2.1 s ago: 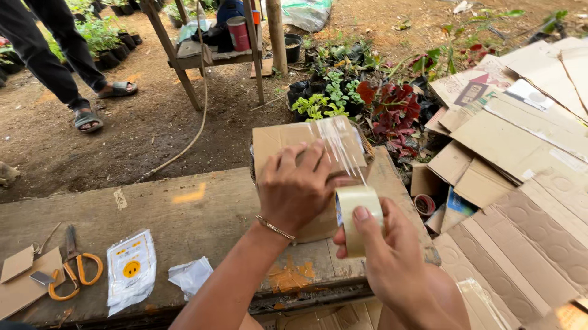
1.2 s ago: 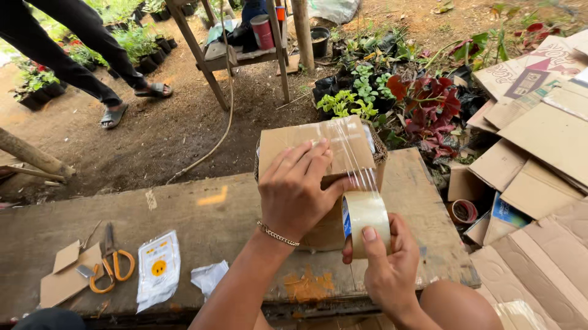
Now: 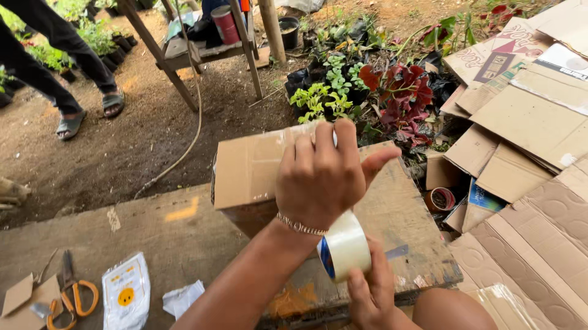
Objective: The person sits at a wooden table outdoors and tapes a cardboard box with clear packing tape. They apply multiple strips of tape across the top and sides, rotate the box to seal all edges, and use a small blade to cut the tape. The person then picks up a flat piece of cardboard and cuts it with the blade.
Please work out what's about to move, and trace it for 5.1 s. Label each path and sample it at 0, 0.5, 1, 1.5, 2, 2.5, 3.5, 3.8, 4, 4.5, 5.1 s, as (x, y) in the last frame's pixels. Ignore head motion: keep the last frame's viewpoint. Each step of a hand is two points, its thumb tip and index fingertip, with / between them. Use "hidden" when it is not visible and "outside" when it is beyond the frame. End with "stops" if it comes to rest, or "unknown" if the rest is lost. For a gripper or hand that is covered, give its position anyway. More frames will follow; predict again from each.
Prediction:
upright brown cardboard box: (271, 183) (274, 184) (274, 186) (286, 198) (286, 198) (286, 198) (286, 198) (286, 198) (286, 198) (277, 198) (292, 203)
roll of clear packing tape: (344, 246) (341, 269) (342, 264) (342, 264) (340, 257) (340, 258) (340, 261) (331, 265) (328, 267) (324, 274) (202, 180)
small flat metal blade: (397, 252) (397, 252) (388, 256) (380, 244) (356, 231) (389, 203) (337, 221) (382, 205) (388, 245) (390, 277) (390, 277)
left hand: (401, 150)/(339, 143) (408, 199)/(349, 163) (398, 182)/(351, 158) (306, 209)/(284, 198) (337, 237)/(331, 223) (338, 231)/(337, 222) (336, 233)/(338, 225) (333, 233)/(335, 226) (331, 237)/(333, 229) (326, 249)/(328, 244) (202, 156)/(194, 147)
right hand: (355, 269)/(353, 236) (332, 274)/(334, 251) (387, 260)/(386, 240) (389, 249)/(392, 235) (400, 238)/(383, 231) (415, 204)/(409, 201) (378, 225)/(360, 221) (414, 214)/(402, 207) (401, 232)/(396, 225) (272, 176)/(306, 177) (308, 233)/(326, 195)

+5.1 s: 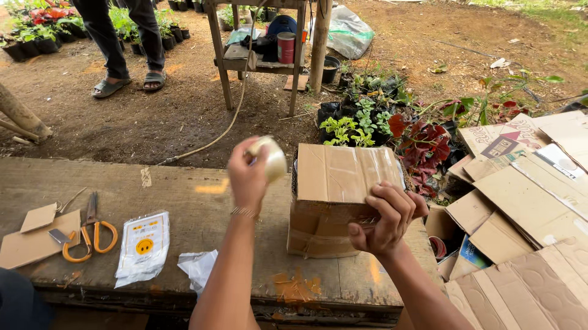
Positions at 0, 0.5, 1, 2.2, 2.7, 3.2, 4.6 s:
upright brown cardboard box: (340, 197) (364, 215) (385, 223) (384, 232) (384, 232) (384, 232) (394, 221)
roll of clear packing tape: (267, 159) (323, 171) (322, 194) (410, 186) (452, 212) (451, 213) (457, 219)
left hand: (269, 142)/(261, 134) (336, 173)/(325, 158) (325, 193)/(311, 180) (355, 177)/(359, 185) (336, 192)/(331, 204) (348, 192)/(329, 206) (338, 248)/(352, 172)
right hand: (350, 223)/(371, 197) (414, 187)/(404, 166) (434, 190)/(425, 150) (420, 210)/(444, 153) (432, 177)/(432, 177) (430, 172)/(427, 174) (456, 187)/(435, 181)

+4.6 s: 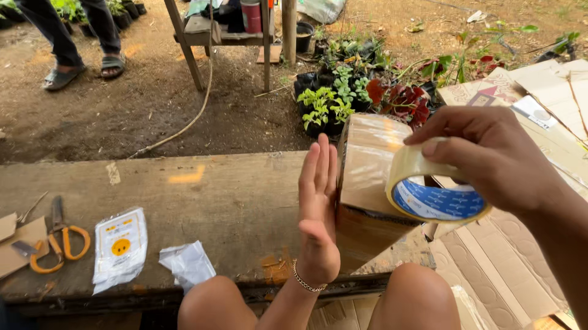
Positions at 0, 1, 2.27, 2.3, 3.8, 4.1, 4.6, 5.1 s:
upright brown cardboard box: (372, 192) (374, 182) (375, 186) (374, 186) (355, 154) (350, 157) (357, 166) (356, 170)
roll of clear packing tape: (437, 183) (441, 178) (427, 248) (422, 253) (331, 253) (331, 253) (336, 244) (336, 244)
small flat metal blade: (393, 238) (393, 238) (393, 238) (393, 238) (393, 238) (393, 238) (382, 241) (409, 223)
left hand: (311, 231)/(325, 145) (403, 236)/(386, 104) (383, 219)/(384, 126) (381, 209)/(385, 124) (397, 183)/(365, 152) (389, 197)/(355, 168) (386, 186)/(355, 155) (320, 217)/(292, 205)
right hand: (435, 150)/(413, 146) (437, 149)/(427, 173) (441, 268)/(429, 267) (436, 271)/(423, 268) (319, 272)/(318, 256) (320, 255)/(315, 258) (387, 237)/(392, 228) (422, 232)/(419, 220)

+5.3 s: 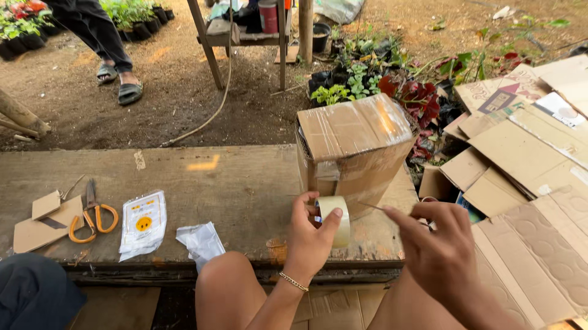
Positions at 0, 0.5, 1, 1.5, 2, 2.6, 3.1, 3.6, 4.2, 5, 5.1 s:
upright brown cardboard box: (354, 158) (354, 158) (354, 158) (338, 150) (347, 148) (333, 157) stops
roll of clear packing tape: (332, 221) (336, 227) (326, 228) (328, 231) (303, 256) (303, 223) (342, 226) (356, 146) (325, 109) (375, 94) (374, 93)
small flat metal blade: (372, 206) (347, 185) (376, 235) stops
left hand: (339, 211)/(318, 194) (343, 202)/(343, 197) (337, 205)/(344, 207) (336, 205)/(340, 208) (315, 234)/(322, 237) (287, 216)/(291, 199) (290, 214)/(290, 217) (305, 166)/(319, 163) (277, 134)/(293, 138) (287, 141)/(289, 150) (294, 143)/(297, 150)
right hand: (407, 227)/(391, 210) (385, 205)/(362, 187) (389, 230)/(384, 226) (309, 153)/(326, 146) (309, 172)/(325, 147) (309, 274)/(344, 221) (372, 246)/(363, 205) (404, 160)/(365, 107) (372, 127)/(334, 80) (379, 97)/(356, 79) (393, 94)/(357, 77)

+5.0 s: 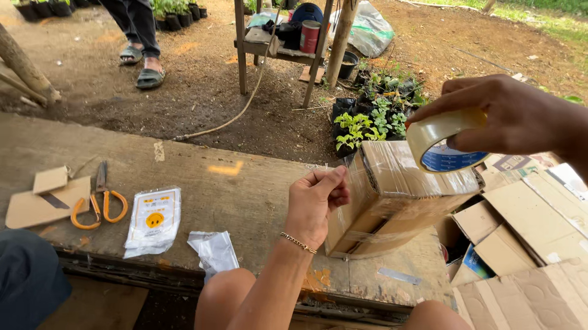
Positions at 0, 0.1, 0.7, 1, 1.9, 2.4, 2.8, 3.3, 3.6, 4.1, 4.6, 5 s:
upright brown cardboard box: (400, 199) (400, 199) (400, 199) (400, 199) (400, 199) (400, 199) (403, 194) (409, 202) (399, 202) (403, 206) (401, 201) (413, 202)
roll of clear packing tape: (448, 141) (448, 140) (457, 146) (457, 149) (449, 152) (449, 150) (452, 150) (444, 148) (425, 145) (418, 157) (482, 196) (475, 198)
left hand: (340, 168)/(339, 176) (345, 171)/(345, 178) (357, 169)/(345, 183) (359, 168)/(346, 184) (356, 172)/(351, 194) (336, 182)/(328, 190) (325, 147)/(336, 110) (428, 219)/(381, 126) (384, 212)/(385, 112) (382, 210)/(398, 103) (380, 210)/(398, 116) (410, 231)/(455, 113)
right hand: (446, 144)/(420, 120) (461, 144)/(422, 119) (465, 149)/(429, 125) (474, 153)/(435, 126) (447, 143)/(432, 126) (448, 141)/(432, 124) (450, 139)/(432, 123) (444, 140)/(424, 115) (422, 126)/(412, 114) (444, 130)/(414, 154) (461, 150)/(464, 181) (474, 151)/(489, 194)

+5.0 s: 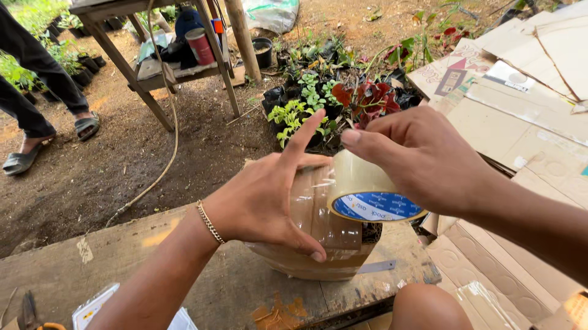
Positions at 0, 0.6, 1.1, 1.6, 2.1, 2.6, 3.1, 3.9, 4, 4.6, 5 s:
upright brown cardboard box: (317, 220) (326, 221) (328, 219) (329, 212) (307, 210) (300, 219) (300, 209) (303, 211) (306, 212) (297, 201) (291, 197)
roll of clear packing tape: (377, 188) (435, 220) (409, 230) (384, 249) (343, 275) (346, 289) (348, 290) (330, 279) (333, 283) (331, 319) outside
left hand: (324, 256)/(312, 107) (314, 269)/(306, 161) (306, 271)/(302, 169) (290, 242)/(323, 179) (319, 260)/(341, 198) (332, 255)/(334, 208) (328, 244)/(347, 212) (319, 167)/(300, 192) (339, 164)/(319, 182) (383, 217)/(316, 191) (402, 265)/(344, 185)
right hand: (353, 138)/(390, 175) (415, 159)/(442, 200) (410, 186)/(406, 219) (389, 216)/(392, 239) (357, 261)/(352, 255) (349, 274)/(336, 259) (351, 288)/(338, 271) (334, 288)/(329, 271) (337, 292)/(330, 273) outside/(324, 301) outside/(326, 307)

